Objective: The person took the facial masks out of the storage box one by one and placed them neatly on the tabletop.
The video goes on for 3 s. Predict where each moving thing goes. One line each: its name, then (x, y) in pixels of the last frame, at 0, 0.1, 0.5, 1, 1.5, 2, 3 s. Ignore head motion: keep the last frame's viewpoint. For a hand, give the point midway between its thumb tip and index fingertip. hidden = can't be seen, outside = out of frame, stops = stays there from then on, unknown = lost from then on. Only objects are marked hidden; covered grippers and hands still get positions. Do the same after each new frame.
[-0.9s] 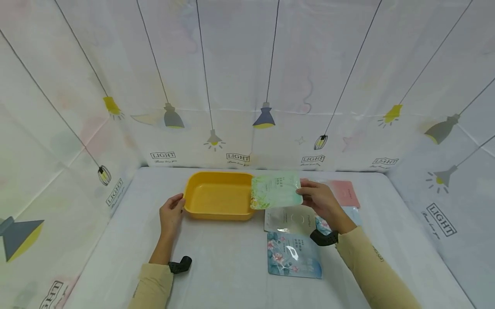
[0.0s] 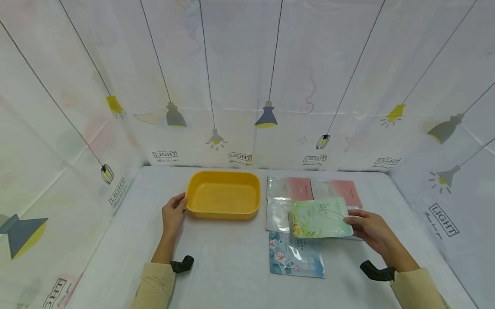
green floral facial mask packet: (322, 218) (325, 221) (341, 241) (345, 251) (350, 260) stops
right hand: (347, 213) (350, 216) (363, 234) unknown

